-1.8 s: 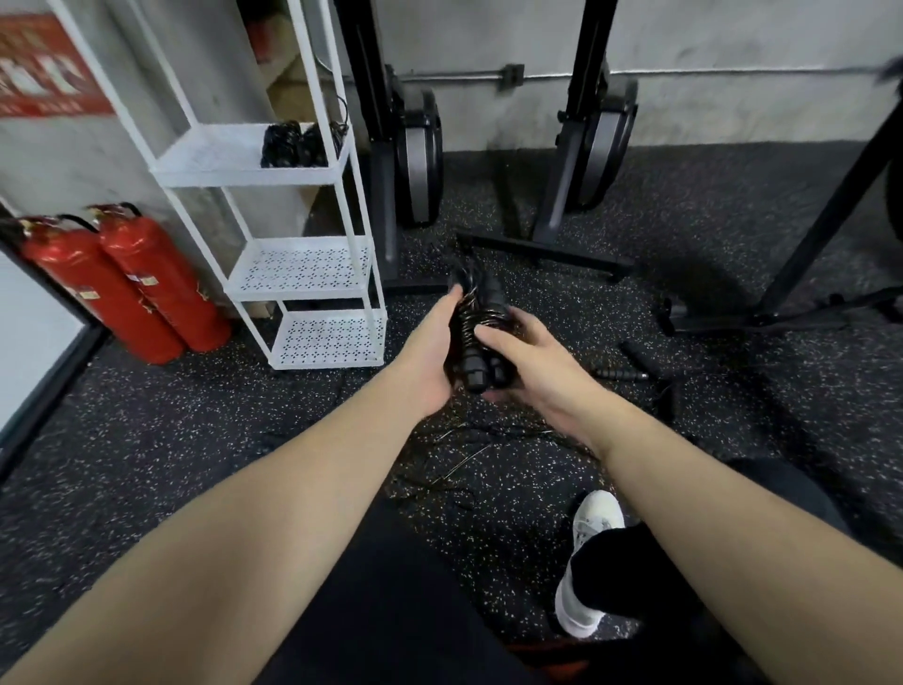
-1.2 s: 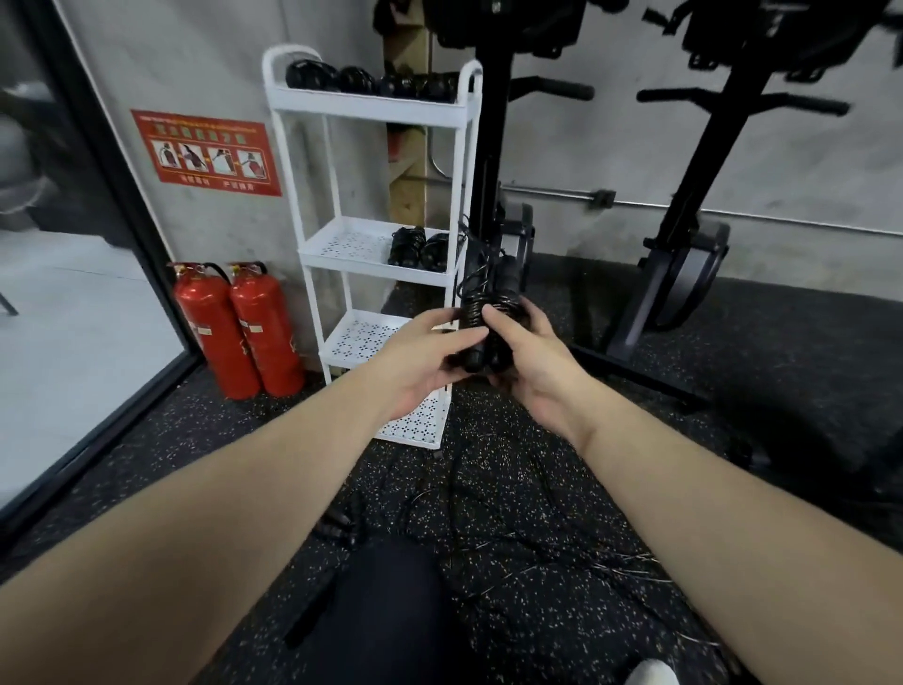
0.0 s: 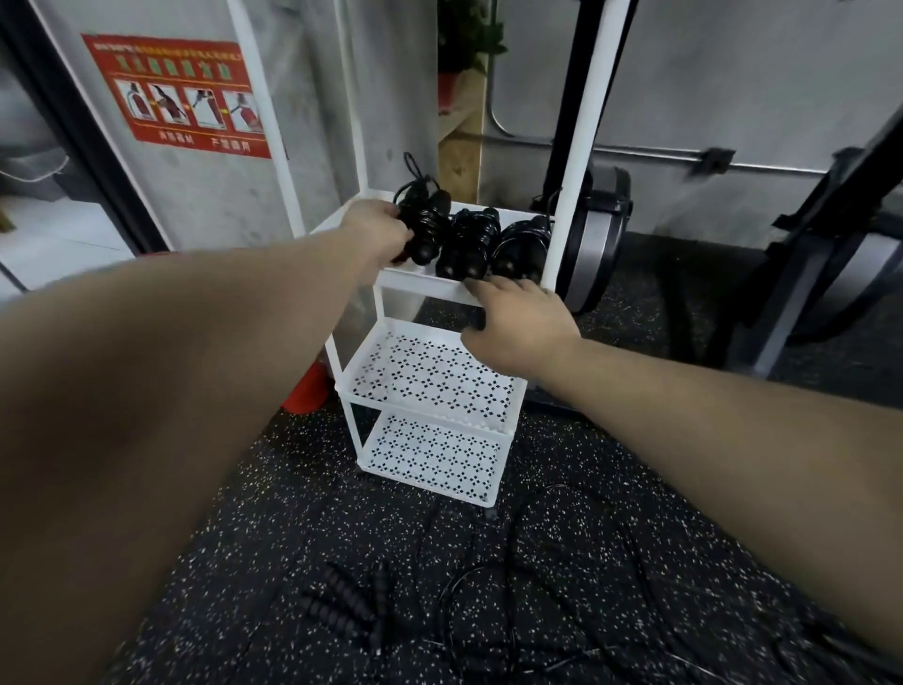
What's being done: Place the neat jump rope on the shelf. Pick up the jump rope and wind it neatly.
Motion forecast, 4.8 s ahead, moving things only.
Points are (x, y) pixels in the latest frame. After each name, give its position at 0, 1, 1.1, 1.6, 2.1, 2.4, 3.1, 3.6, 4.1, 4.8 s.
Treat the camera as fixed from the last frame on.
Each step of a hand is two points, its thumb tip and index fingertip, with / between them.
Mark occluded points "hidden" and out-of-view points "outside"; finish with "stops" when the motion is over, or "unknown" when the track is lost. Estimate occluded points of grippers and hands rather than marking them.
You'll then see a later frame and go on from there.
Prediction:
black jump rope with foam handles: (422, 219) (413, 238) stops
left hand: (400, 238)/(408, 216) (690, 436)/(717, 420) (777, 520)/(800, 509) outside outside outside outside outside outside outside
right hand: (468, 324)/(468, 272) (737, 531)/(717, 503) (841, 631)/(845, 639) outside outside outside outside outside/(684, 684) outside outside

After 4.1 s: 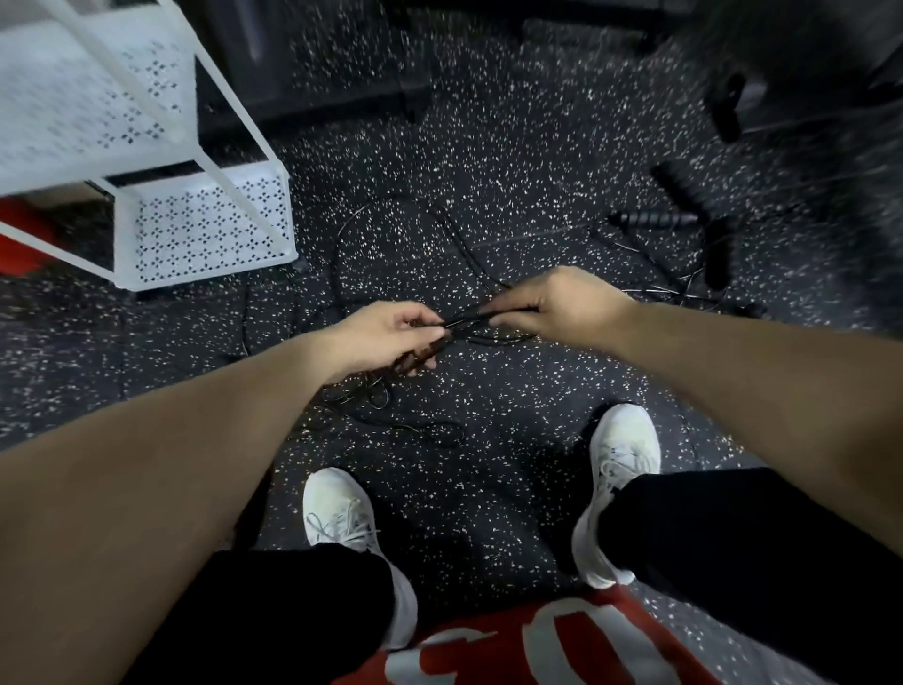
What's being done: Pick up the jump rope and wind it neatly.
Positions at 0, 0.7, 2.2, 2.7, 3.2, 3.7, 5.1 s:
black jump rope with foam handles: (459, 325) (488, 311) (569, 636) (614, 634) (623, 631) outside outside
left hand: (440, 330)/(448, 333) (470, 310)/(468, 349) (675, 523)/(666, 533) (732, 452)/(641, 415) (627, 611)/(608, 656) (644, 573)/(650, 675) (617, 625)/(618, 507)
right hand: (493, 323)/(478, 312) (512, 323)/(521, 325) outside/(510, 552) (563, 589)/(558, 635) (800, 458)/(730, 504) outside/(548, 628) outside

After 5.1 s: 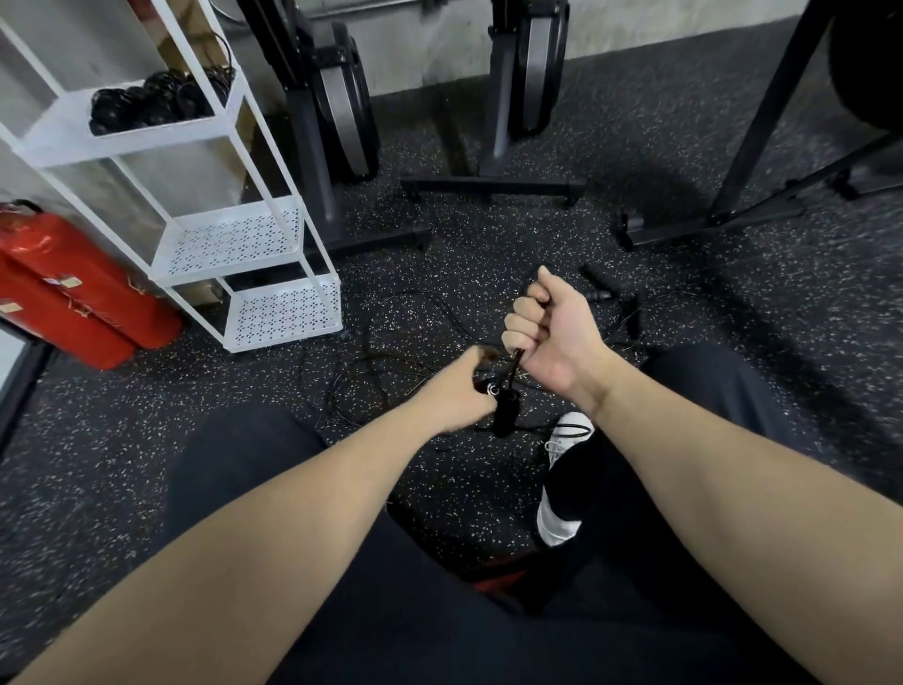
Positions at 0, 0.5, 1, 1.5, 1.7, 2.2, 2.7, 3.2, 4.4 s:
black jump rope with foam handles: (504, 400) (499, 403) (487, 395) (488, 360) (494, 370) (503, 358) (476, 346) (466, 348) (424, 308)
left hand: (494, 402)/(496, 359) (514, 404)/(502, 389) (492, 352)/(487, 343) (507, 360)/(490, 343) (506, 357)/(505, 345) (512, 352)/(529, 365) (477, 344)/(486, 342) (460, 351)/(468, 337) (430, 318)/(428, 319)
right hand: (535, 274)/(548, 304) (564, 272)/(564, 295) (456, 328)/(452, 348) (481, 301)/(471, 313) (493, 295)/(482, 316) (516, 278)/(503, 285) (570, 279)/(559, 300) (535, 271)/(551, 315) (467, 325)/(451, 319)

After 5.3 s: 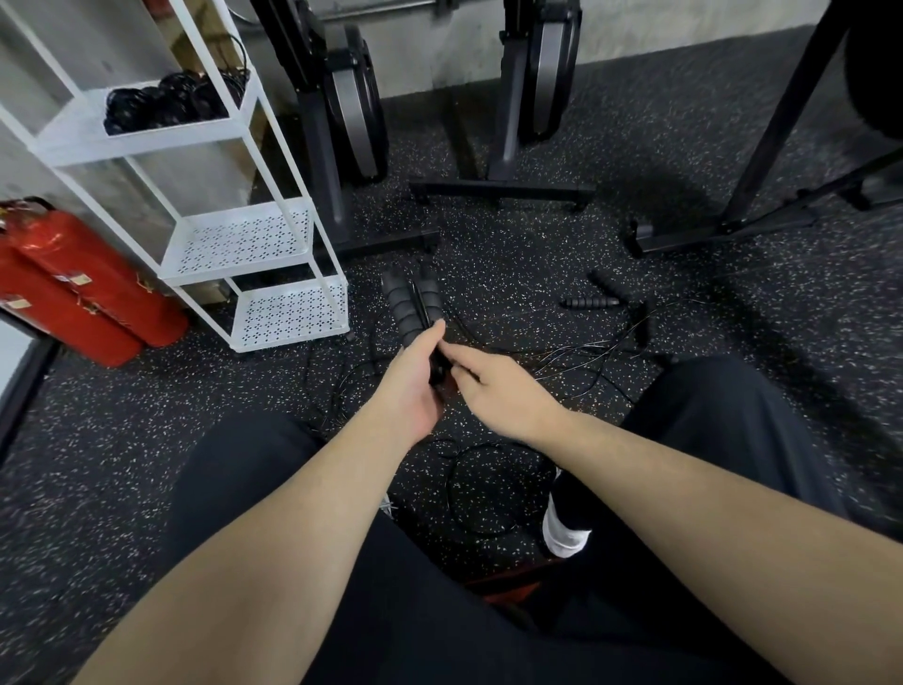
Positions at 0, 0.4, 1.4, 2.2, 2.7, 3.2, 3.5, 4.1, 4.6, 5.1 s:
black jump rope with foam handles: (419, 322) (402, 302) (370, 305) (410, 310) (423, 310) (475, 367) (489, 405) (477, 402) (443, 347) (431, 334)
left hand: (449, 323)/(450, 334) (423, 340)/(429, 334) (396, 307)/(395, 330) (437, 349)/(426, 346) (441, 359)/(448, 353) (450, 413)/(453, 400) (449, 438)/(466, 411) (447, 421)/(440, 400) (443, 381)/(433, 381) (438, 382)/(457, 381)
right hand: (457, 367)/(438, 335) (477, 376)/(478, 401) (472, 357)/(492, 405) (446, 442)/(459, 455) (495, 394)/(504, 419) (503, 390)/(514, 401) (509, 377)/(512, 392) (470, 366)/(468, 380) (443, 361)/(445, 372) (458, 362)/(478, 393)

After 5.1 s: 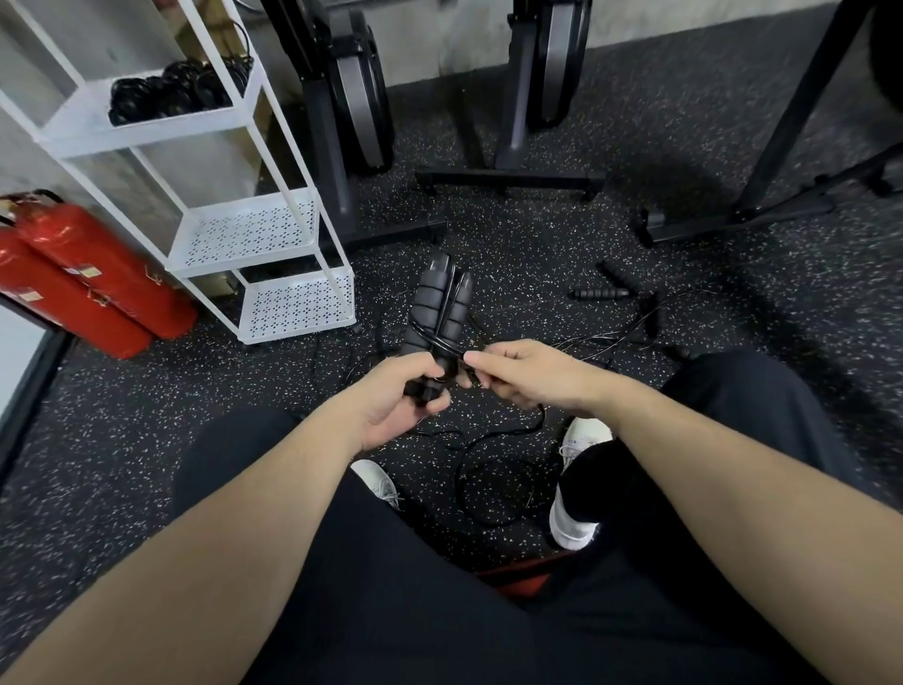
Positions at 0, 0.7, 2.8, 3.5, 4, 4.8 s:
black jump rope with foam handles: (437, 325) (430, 311) (479, 362) (450, 329) (450, 323) (515, 451)
left hand: (444, 374)/(464, 373) (443, 368)/(465, 352) (452, 386)/(445, 374) (458, 384)/(467, 375) (459, 388)/(465, 380) (487, 454)/(501, 425)
right hand: (464, 354)/(485, 385) (501, 354)/(501, 387) (446, 377)/(459, 371) (482, 365)/(481, 395) (502, 369)/(510, 390) (507, 420)/(516, 413)

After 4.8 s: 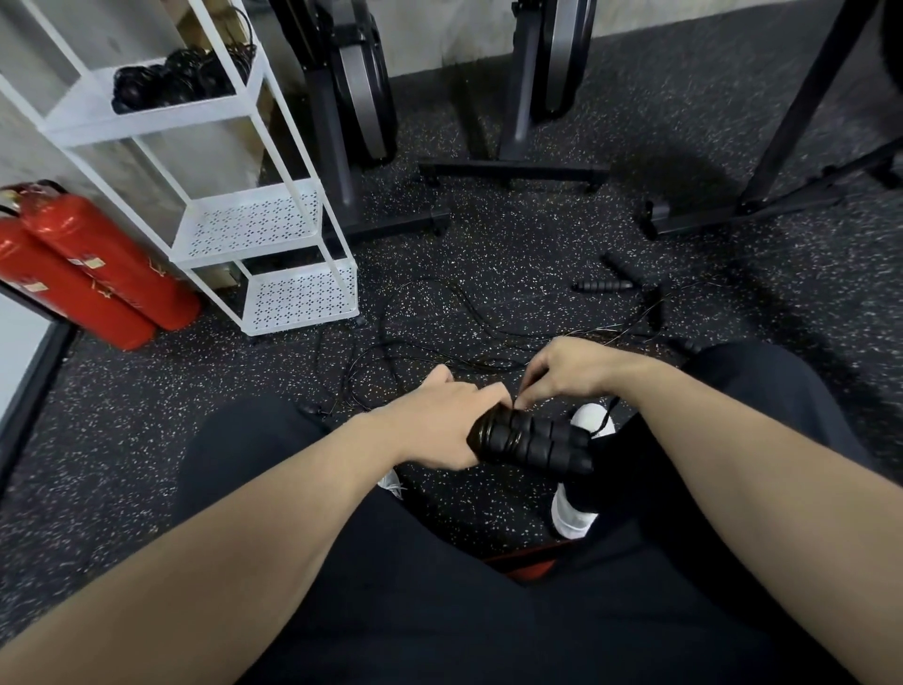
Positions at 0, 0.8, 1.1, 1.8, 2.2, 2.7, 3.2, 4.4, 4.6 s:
black jump rope with foam handles: (519, 439) (467, 385) (457, 338) (443, 315) (499, 384) (494, 406) (452, 336) (488, 328) (496, 331)
left hand: (491, 443)/(505, 414) (452, 400)/(452, 374) (444, 364)/(433, 349) (450, 376)/(453, 374) (468, 422)/(484, 386) (450, 424)/(460, 389) (445, 373)/(429, 353) (506, 390)/(451, 291) (497, 398)/(475, 290)
right hand: (511, 409)/(520, 403) (467, 373)/(456, 355) (457, 347)/(468, 360) (509, 355)/(502, 383) (516, 382)/(534, 386) (513, 374)/(507, 394) (477, 333)/(488, 341) (482, 318)/(497, 336) (479, 317)/(503, 341)

